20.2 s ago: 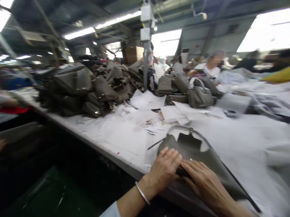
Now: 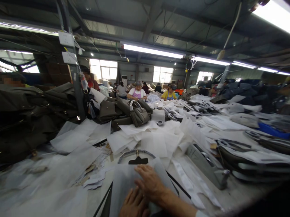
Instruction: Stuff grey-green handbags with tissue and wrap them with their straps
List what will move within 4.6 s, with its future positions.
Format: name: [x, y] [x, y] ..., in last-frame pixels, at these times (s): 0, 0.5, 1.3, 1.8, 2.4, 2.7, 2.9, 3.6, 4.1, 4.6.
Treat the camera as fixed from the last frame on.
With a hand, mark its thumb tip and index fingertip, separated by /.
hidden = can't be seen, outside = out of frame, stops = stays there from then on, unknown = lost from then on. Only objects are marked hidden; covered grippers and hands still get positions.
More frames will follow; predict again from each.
white tissue wrapping sheet: [138, 187] [140, 189] [141, 188] [141, 194] [140, 191] [139, 193] [143, 189] stops
left hand: [146, 208]/[149, 195] [138, 194]/[140, 194] [138, 191]/[137, 194] [136, 186]/[133, 177] [135, 182]/[132, 178] [135, 181]/[132, 179] [136, 181]/[133, 179] [137, 183]/[134, 177] [137, 181]/[133, 179] [136, 180]/[132, 179]
right hand: [138, 180]/[134, 171] [140, 186]/[135, 180] [141, 176]/[141, 179] [139, 172]/[142, 174] [140, 170]/[143, 171] [142, 169]/[145, 155] [143, 170]/[145, 154] [140, 174]/[141, 176] [139, 170]/[144, 175] [142, 166]/[145, 155]

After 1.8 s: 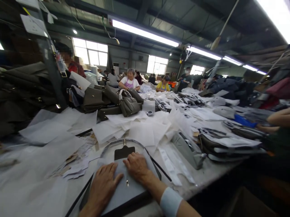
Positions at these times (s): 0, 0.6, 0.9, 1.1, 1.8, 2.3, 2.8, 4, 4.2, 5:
left hand: [121, 173]/[118, 165] [119, 170]/[116, 166] [119, 169]/[117, 167] [120, 169]/[118, 167] [121, 171]/[119, 165] [121, 169]/[117, 167] [121, 168]/[117, 167] [122, 183]/[130, 183] [123, 187]/[131, 187] [128, 203]/[131, 192]
right hand: [125, 160]/[128, 162] [125, 158]/[129, 159] [127, 158]/[132, 144] [129, 158]/[132, 144] [125, 162]/[126, 164] [125, 158]/[130, 163] [127, 155]/[132, 145] [129, 159]/[133, 166] [129, 158]/[133, 166] [130, 163]/[133, 165]

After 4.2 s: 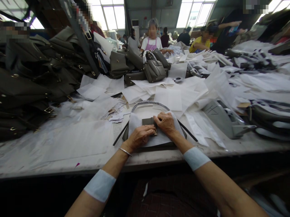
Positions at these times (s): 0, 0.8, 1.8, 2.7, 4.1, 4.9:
left hand: [150, 133]/[157, 135] [155, 143]/[157, 138] [153, 142]/[156, 138] [154, 142]/[156, 138] [158, 152]/[161, 143] [138, 122]/[140, 113]
right hand: [155, 116]/[158, 122] [155, 120]/[158, 121] [154, 132]/[151, 133] [155, 134]/[154, 134] [150, 123]/[148, 113] [151, 127]/[149, 121]

